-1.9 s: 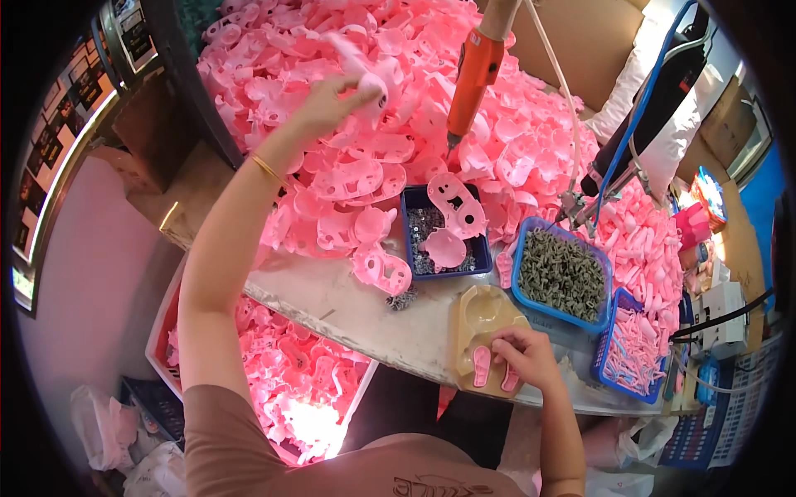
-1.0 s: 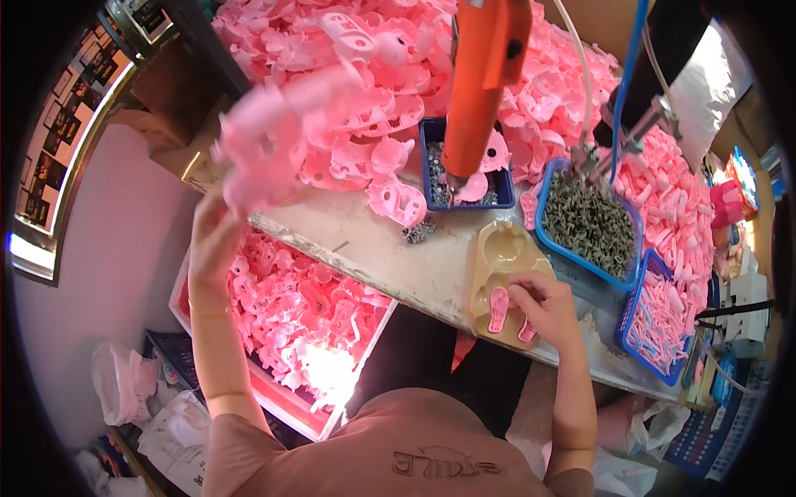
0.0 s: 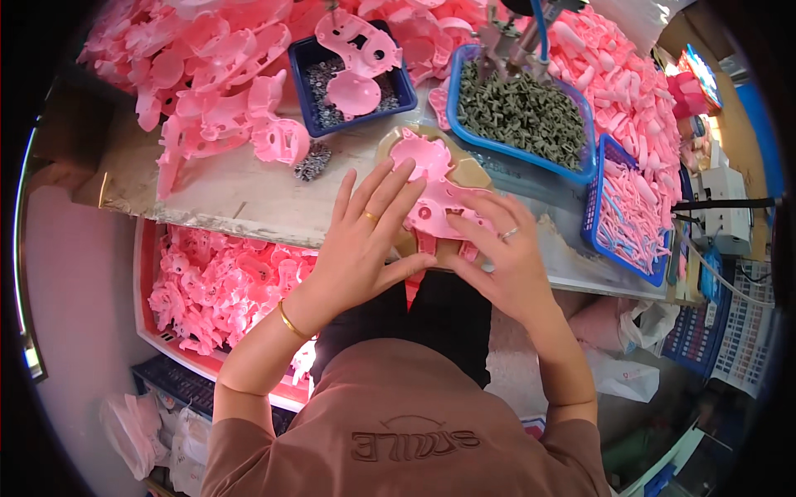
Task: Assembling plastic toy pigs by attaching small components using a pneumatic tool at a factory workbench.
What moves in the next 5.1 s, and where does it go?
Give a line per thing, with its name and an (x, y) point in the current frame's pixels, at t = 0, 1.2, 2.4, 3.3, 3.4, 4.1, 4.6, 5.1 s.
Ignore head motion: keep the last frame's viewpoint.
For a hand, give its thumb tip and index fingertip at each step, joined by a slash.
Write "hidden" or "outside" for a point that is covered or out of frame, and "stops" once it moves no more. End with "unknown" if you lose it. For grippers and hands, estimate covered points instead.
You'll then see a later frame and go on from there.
pink pig body shell: (434, 196) (435, 198) (435, 183) (435, 183) (435, 183) (435, 183) (427, 193) (421, 181)
small grey plastic connector: hidden hidden (520, 208) (487, 215) (480, 218) (481, 226) (440, 207) (426, 211)
thin pink linkage rod: hidden hidden hidden (508, 221) (501, 221) (479, 230) (445, 212) (445, 212)
left hand: (430, 263)/(424, 183) (443, 238)/(445, 185) (476, 197)/(484, 194) (463, 195)/(461, 202) (460, 193)/(457, 202) (459, 205)/(460, 212) (393, 173)/(398, 164) (412, 240)/(423, 218)
right hand: (463, 253)/(462, 213) (527, 120)/(534, 110) (620, 181)/(624, 175) (493, 223)/(486, 207) (486, 225)/(481, 208) (482, 234)/(479, 218) (451, 217)/(449, 201) (438, 216)/(438, 204)

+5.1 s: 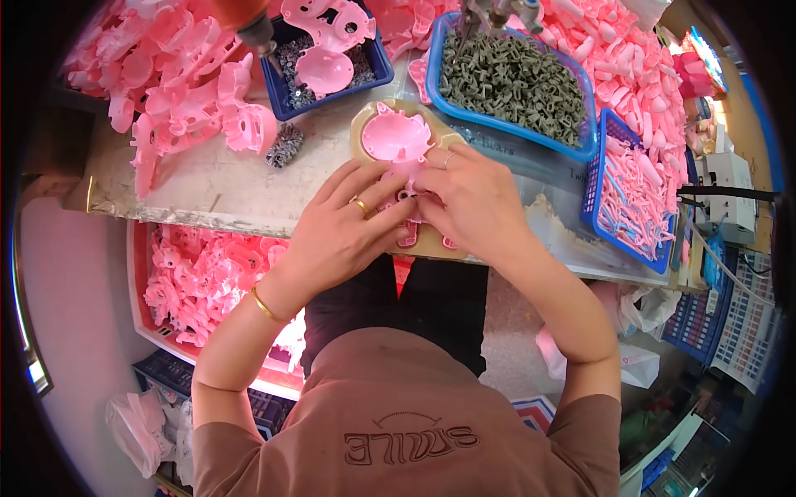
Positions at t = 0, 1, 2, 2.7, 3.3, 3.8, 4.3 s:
pink pig body shell: (402, 162) (420, 177) (416, 179) (416, 179) (426, 189) (434, 173) (433, 176)
orange electric screwdriver: (246, 17) hidden outside outside (512, 13) (541, 53) (542, 80)
left hand: (395, 225)/(404, 202) (396, 231)/(404, 202) (282, 73)/(285, 72) (306, 70)/(296, 71) (431, 189)/(417, 167) (443, 212)/(438, 169) (446, 223)/(444, 197)
right hand: (422, 198)/(421, 185) (454, 201)/(465, 196) outside (392, 20)/outside (403, 71)/(390, 27) (453, 117)/(444, 70) (469, 128)/(468, 95)

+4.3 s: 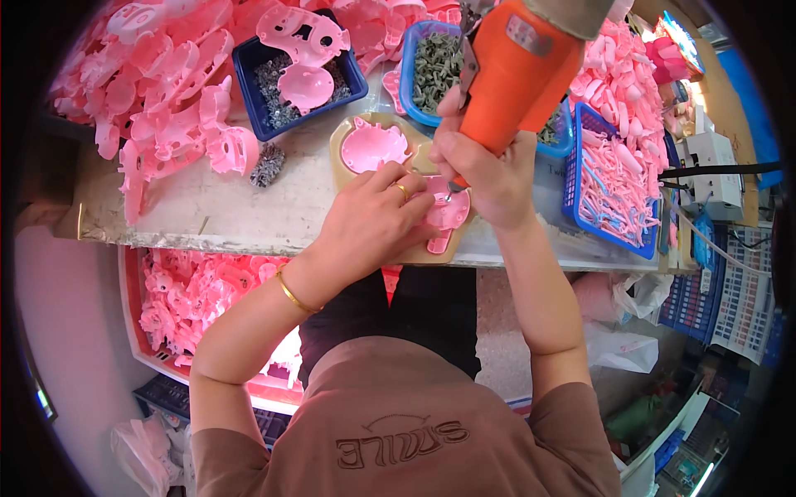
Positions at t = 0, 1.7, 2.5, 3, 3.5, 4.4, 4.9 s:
orange electric screwdriver: (510, 81) hidden hidden hidden (272, 4) stops
black and silver pneumatic tool: hidden (476, 80) (511, 51) (525, 70) (523, 82) (422, 119) (563, 65)
left hand: (427, 229)/(423, 204) (407, 241)/(404, 207) (389, 210)/(379, 198) (387, 196)/(394, 192) (372, 196)/(371, 193) (377, 189)/(391, 179) (274, 179)/(268, 178)

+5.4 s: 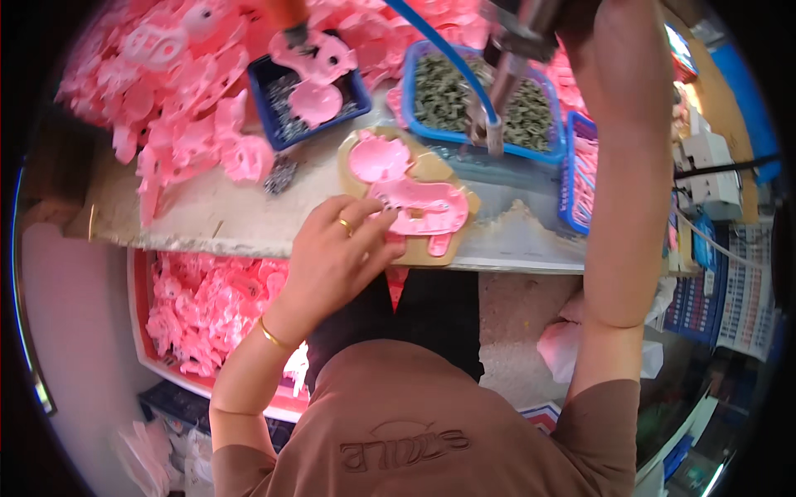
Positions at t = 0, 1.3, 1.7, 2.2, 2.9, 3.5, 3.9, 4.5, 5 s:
pink pig body shell: (149, 184) (149, 184) (149, 184) (149, 184) (149, 184) (150, 183) (202, 170) (411, 187) (396, 197)
black and silver pneumatic tool: (522, 43) outside stops
pink pig leg piece: hidden (496, 215) (435, 226) (402, 239) (420, 242) (435, 245) (440, 237) (437, 242) (435, 247)
pink pig leg piece: hidden hidden hidden (584, 150) (424, 221) (386, 228) (390, 236) stops
left hand: (379, 235)/(376, 223) (474, 251)/(511, 240) (430, 262)/(448, 240) (401, 280)/(416, 252) (418, 295)/(430, 274) (151, 202)/(123, 191) (213, 219)/(196, 209) (438, 268)/(428, 190) (357, 237)/(362, 200)

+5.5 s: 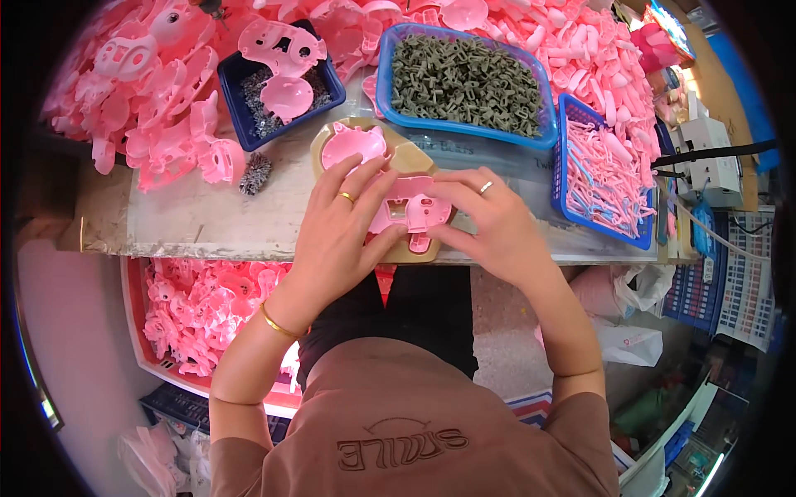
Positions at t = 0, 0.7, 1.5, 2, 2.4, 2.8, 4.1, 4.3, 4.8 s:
pink pig body shell: (386, 190) (389, 189) (380, 175) (380, 175) (380, 175) (380, 175) (367, 185) (367, 184) (366, 179)
small grey plastic connector: hidden hidden (417, 183) (422, 198) (428, 198) (428, 205) (367, 203) stops
thin pink linkage rod: hidden hidden hidden (583, 156) (544, 182) (451, 208) (382, 205) (381, 203) (388, 203)
left hand: (394, 228)/(394, 168) (395, 233)/(389, 177) (411, 189)/(419, 181) (411, 202)/(416, 195) (415, 184)/(420, 187) (418, 184)/(421, 199) (337, 210)/(340, 199) (340, 209)/(342, 198) (364, 241)/(369, 216)
right hand: (434, 234)/(432, 191) (452, 92)/(462, 81) (485, 177)/(485, 163) (581, 159)/(585, 162) (549, 192)/(542, 175) (461, 217)/(456, 206) (387, 210)/(388, 197) (391, 213)/(388, 201) (390, 213)/(388, 206)

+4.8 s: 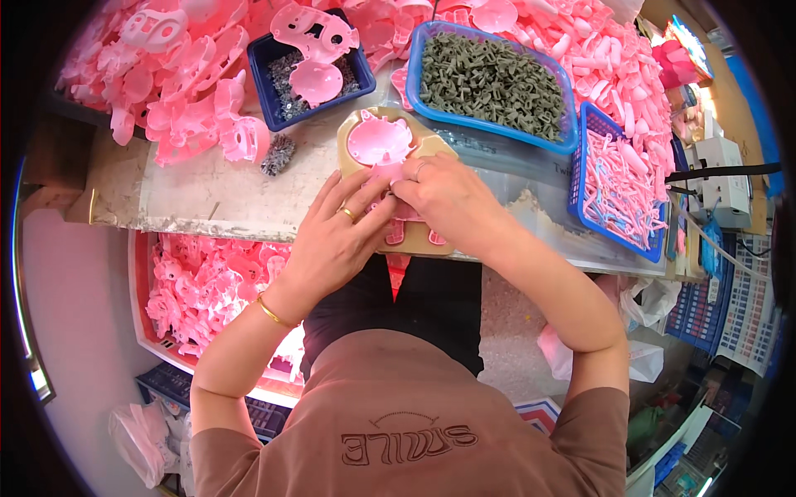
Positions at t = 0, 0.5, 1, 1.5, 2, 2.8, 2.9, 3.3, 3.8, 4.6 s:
pink pig body shell: (389, 168) (402, 175) (403, 175) (404, 178) (404, 178) (404, 178) (404, 178) (416, 187) (411, 175) (416, 176)
orange electric screwdriver: outside outside outside outside outside outside outside outside (510, 56) (503, 74)
left hand: (382, 230)/(390, 204) (384, 223)/(390, 197) (382, 222)/(389, 198) (359, 189)/(363, 164) (297, 80)/(291, 79) (328, 100)/(321, 97) (371, 147)/(359, 137) (409, 180)/(396, 171) (430, 219)/(428, 192) (428, 218)/(428, 195)
right hand: (410, 203)/(410, 196) (436, 195)/(439, 183) (442, 196)/(449, 190) (269, 10)/outside outside (324, 15)/(318, 1) (326, 27)/(319, 16) (352, 48)/(361, 24) (442, 106)/(446, 77) (441, 115)/(452, 99)

